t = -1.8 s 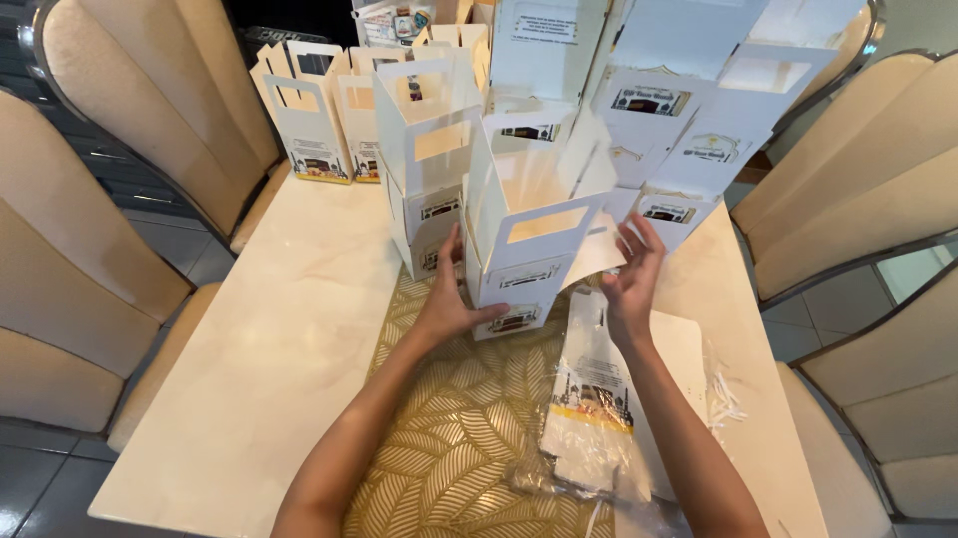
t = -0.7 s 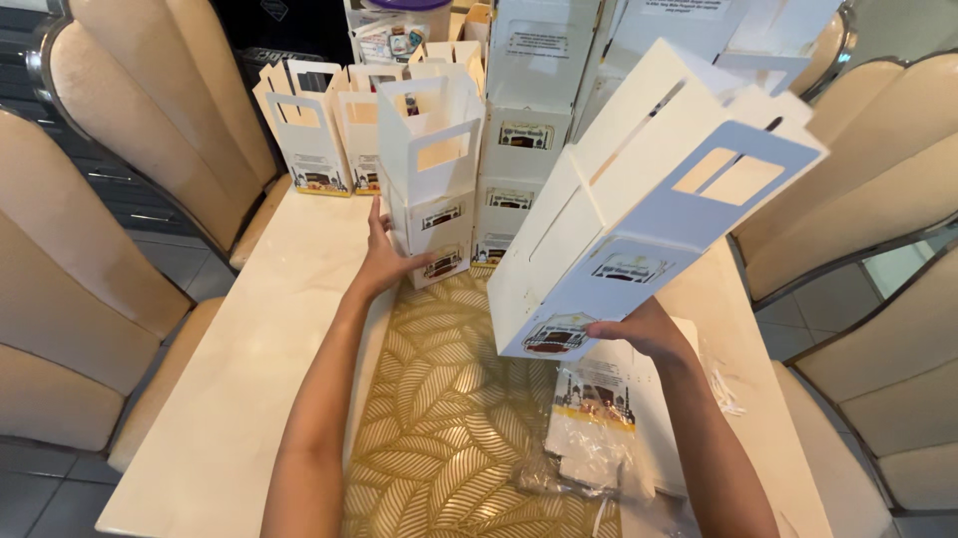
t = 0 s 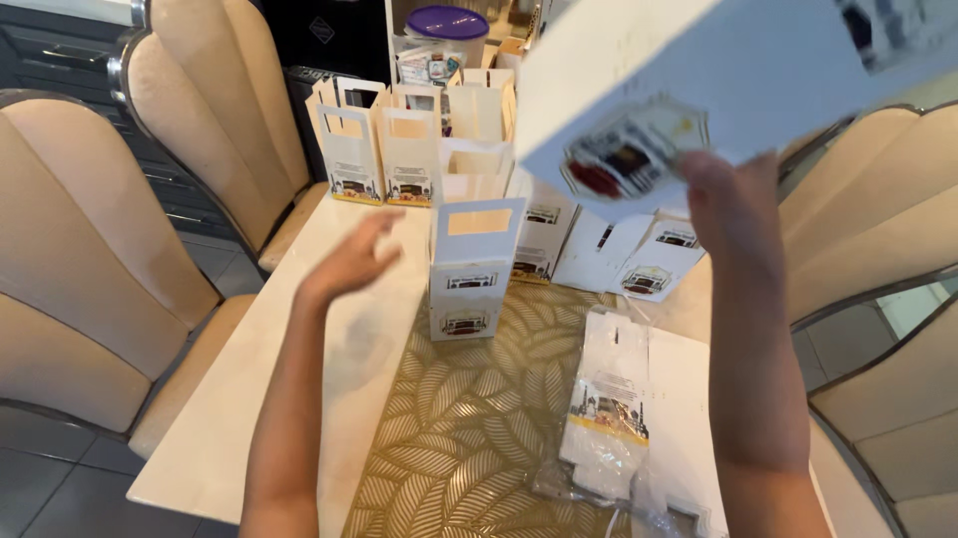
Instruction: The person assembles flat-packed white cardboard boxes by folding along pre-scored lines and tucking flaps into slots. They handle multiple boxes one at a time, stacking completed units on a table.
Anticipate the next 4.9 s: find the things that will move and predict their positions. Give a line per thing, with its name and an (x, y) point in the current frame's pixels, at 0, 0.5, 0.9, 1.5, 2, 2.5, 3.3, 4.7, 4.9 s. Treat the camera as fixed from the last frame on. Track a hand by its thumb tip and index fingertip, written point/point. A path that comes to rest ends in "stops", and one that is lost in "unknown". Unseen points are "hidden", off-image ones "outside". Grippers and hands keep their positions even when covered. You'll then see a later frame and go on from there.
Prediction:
stack of white gift boxes: (711, 82) (595, 69) (555, 86) (497, 119) (492, 136) (488, 139) (473, 136) stops
left hand: (407, 250)/(406, 209) (452, 188)/(454, 151) (412, 196)/(436, 143) (405, 183)/(423, 138) (417, 144)/(408, 96) (417, 133)/(408, 86) (426, 160)/(394, 108) (380, 235)/(390, 205) (387, 262)/(396, 239)
right hand: (689, 165)/(703, 96) (519, 160)/(545, 101) (520, 185)/(528, 127) (507, 213)/(508, 117) (509, 206)/(539, 99) (515, 184)/(534, 97) (529, 180)/(519, 126) (482, 260)/(488, 221) (483, 289)/(484, 262)

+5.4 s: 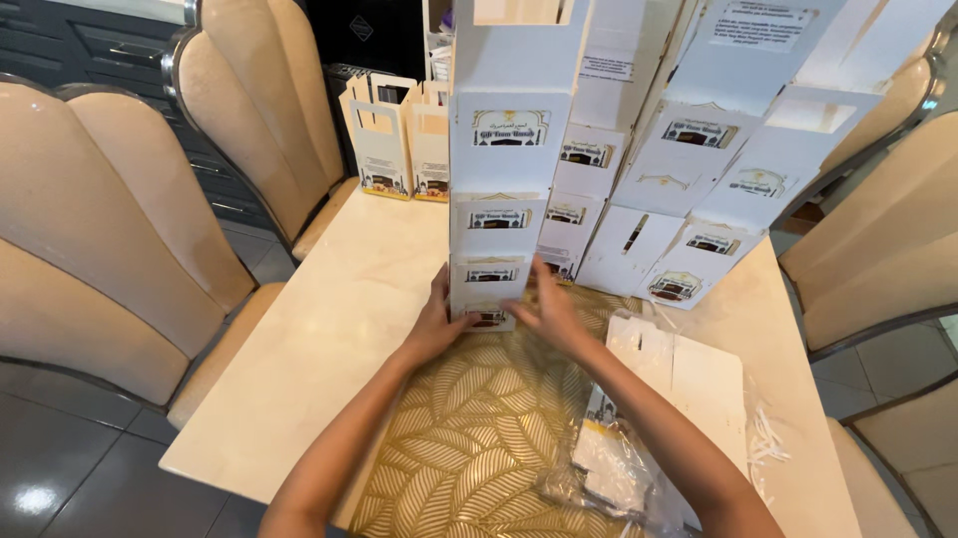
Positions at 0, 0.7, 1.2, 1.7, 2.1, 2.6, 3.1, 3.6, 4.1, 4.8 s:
stack of white gift boxes: (509, 120) (505, 77) (511, 62) (553, 78) stops
stack of white gift boxes: (489, 288) (490, 239) (495, 223) (526, 227) stops
flat-packed white cardboard box: (704, 407) (704, 407) (704, 407) (704, 407) (774, 446) (751, 444) (751, 447) (762, 442) (806, 425) (839, 419)
left hand: (476, 317)/(446, 263) (478, 274)/(457, 227) (485, 256)/(465, 218) (511, 262)/(472, 227) (713, 420)/(718, 388) (728, 399)/(705, 362) (713, 365)/(698, 351) (723, 362)/(706, 353) (729, 357)/(732, 342) (759, 347)/(758, 331)
right hand: (501, 306)/(530, 244) (510, 257)/(530, 213) (528, 271)/(533, 255) (660, 342)/(662, 336) (735, 375)/(763, 361) (730, 380)/(768, 366) (728, 370)/(748, 357) (756, 367)/(776, 365) (797, 349)/(802, 338) (837, 389)/(818, 404)

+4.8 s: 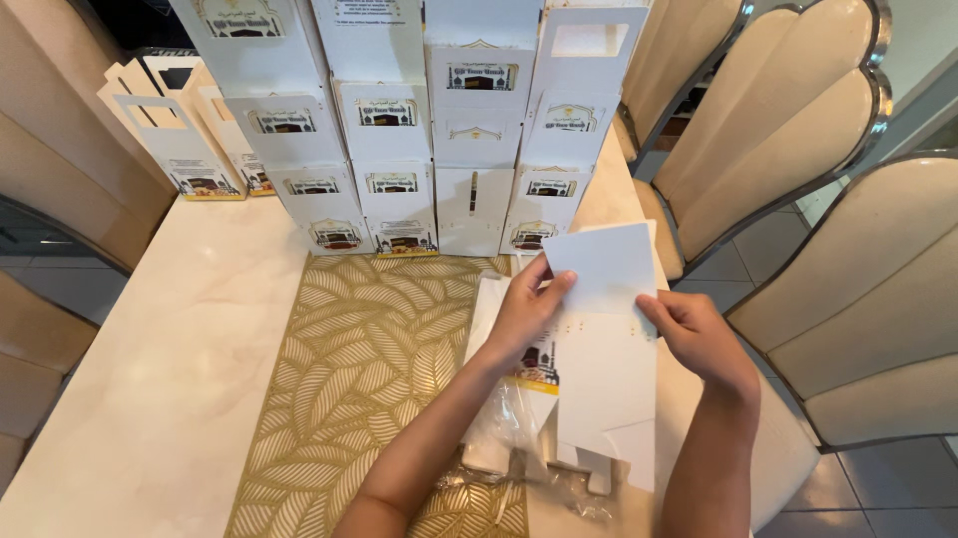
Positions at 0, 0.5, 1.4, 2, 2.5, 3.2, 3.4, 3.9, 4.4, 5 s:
flat-packed white cardboard box: (605, 344) (687, 264) (617, 260) (588, 270) (593, 289) (597, 277) (597, 270) (585, 281) (560, 277) (575, 279)
left hand: (570, 279)/(574, 261) (570, 276)/(565, 261) (558, 288)/(561, 281) (566, 267)/(537, 233) (560, 270)/(555, 250) (502, 266)/(535, 252) (501, 260)/(531, 246) (517, 285)/(527, 253) (551, 355)/(540, 286) (521, 311)/(506, 252)
right hand: (644, 301)/(636, 318) (720, 310)/(728, 276) (680, 272)/(660, 271) (616, 286)/(608, 284) (618, 342)/(586, 264) (595, 283)/(712, 217) (597, 280)/(700, 215) (595, 295)/(676, 223) (611, 334)/(660, 260) (642, 344)/(642, 341)

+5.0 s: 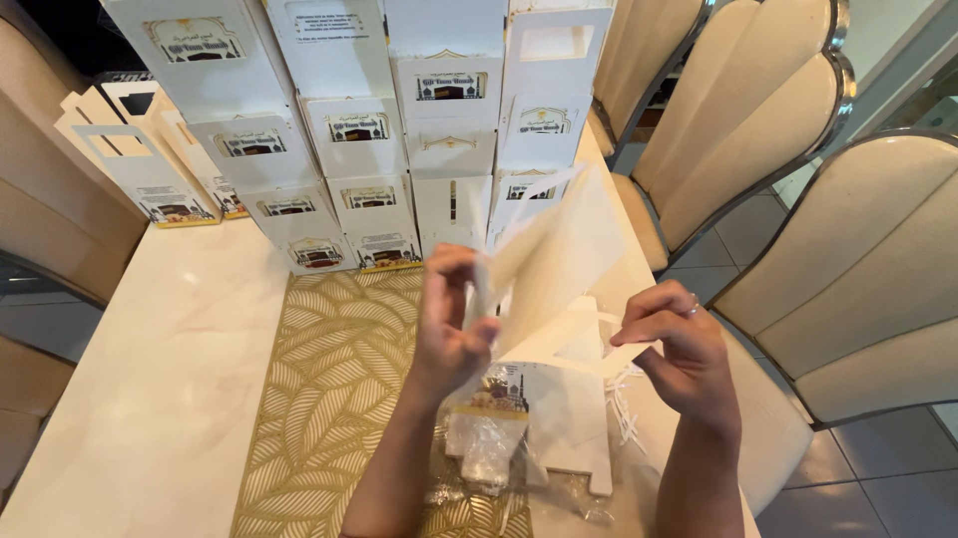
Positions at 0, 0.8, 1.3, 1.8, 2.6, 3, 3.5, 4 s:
flat-packed white cardboard box: (551, 284) (566, 314) (455, 308) (552, 267) (568, 284) (603, 308) (627, 342) (580, 311)
left hand: (498, 321)/(479, 261) (456, 431)/(467, 326) (409, 299)/(357, 256) (524, 268)/(432, 202) (465, 235)/(431, 219) (536, 337)/(463, 219) (569, 400)/(551, 268) (577, 357)/(547, 256)
right hand: (622, 344)/(622, 341) (681, 330)/(684, 224) (529, 440)/(513, 298) (628, 279)/(609, 265) (661, 281)/(651, 274) (704, 279)/(693, 274) (720, 289)/(698, 277) (714, 313)/(716, 297)

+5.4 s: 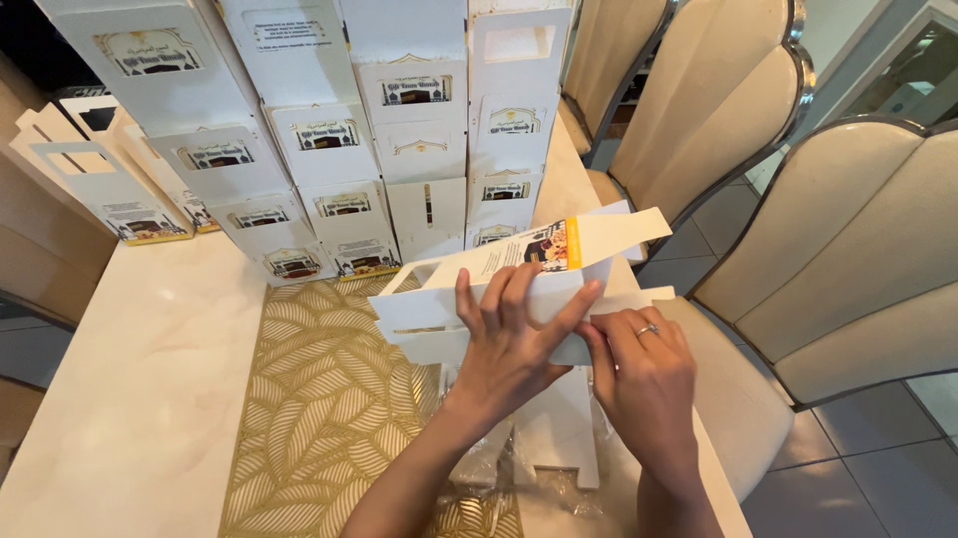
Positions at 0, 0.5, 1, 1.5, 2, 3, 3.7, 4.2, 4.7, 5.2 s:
flat-packed white cardboard box: (509, 296) (516, 294) (502, 276) (515, 283) (534, 294) (590, 303) (569, 292) (562, 289) (568, 287) (540, 279)
left hand: (579, 353)/(597, 289) (582, 367)/(586, 298) (576, 339)/(548, 278) (569, 371)/(584, 306) (594, 372)/(598, 314) (555, 379)/(520, 252) (548, 371)/(495, 232) (556, 365)/(482, 228) (568, 368)/(489, 232) (529, 352)/(441, 220)
right hand: (586, 327)/(592, 324) (590, 311)/(595, 317) (568, 336)/(588, 333) (630, 316)/(609, 275) (619, 304)/(620, 304) (611, 480)/(630, 434) (609, 322)/(622, 313) (562, 348)/(566, 326) (554, 352)/(554, 344) (589, 332)/(593, 318)

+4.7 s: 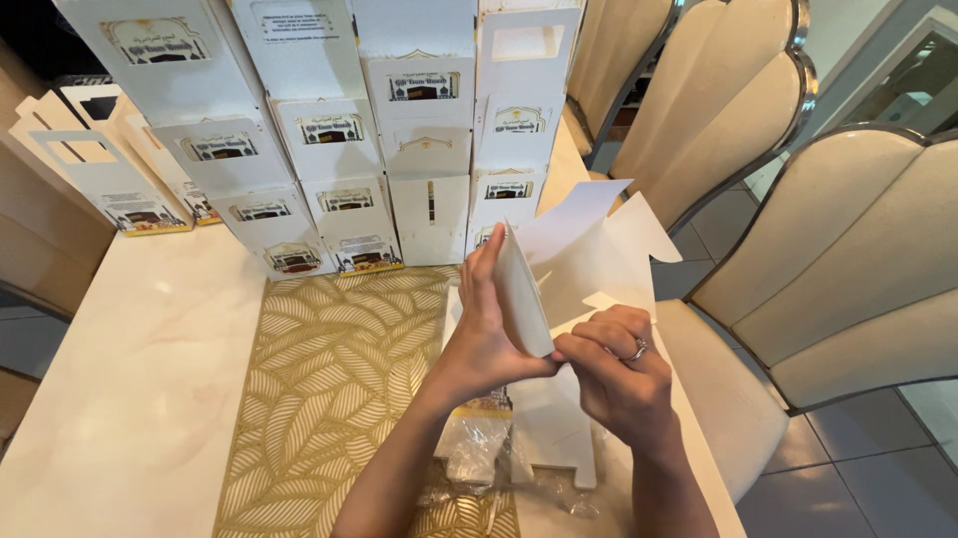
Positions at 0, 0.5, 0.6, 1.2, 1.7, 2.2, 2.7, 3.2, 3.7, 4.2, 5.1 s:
flat-packed white cardboard box: (572, 284) (544, 275) (548, 275) (535, 326) (527, 272) (543, 348) (538, 348) (569, 323) (599, 295) (580, 287) (560, 281)
left hand: (570, 365)/(495, 227) (532, 347)/(447, 214) (527, 348)/(445, 212) (532, 404)/(530, 284) (518, 317)/(419, 209) (493, 349)/(505, 244) (471, 314)/(505, 251) (527, 304)/(510, 228) (567, 359)/(539, 240) (552, 363)/(554, 305) (547, 373)/(507, 243)
right hand: (557, 347)/(558, 340) (592, 328)/(596, 314) (593, 324)/(598, 317) (571, 393)/(572, 361) (589, 397)/(599, 329) (622, 357)/(639, 304) (579, 370)/(600, 295) (593, 321)/(598, 324) (571, 321)/(570, 316) (554, 352)/(548, 340) (586, 330)/(587, 324)

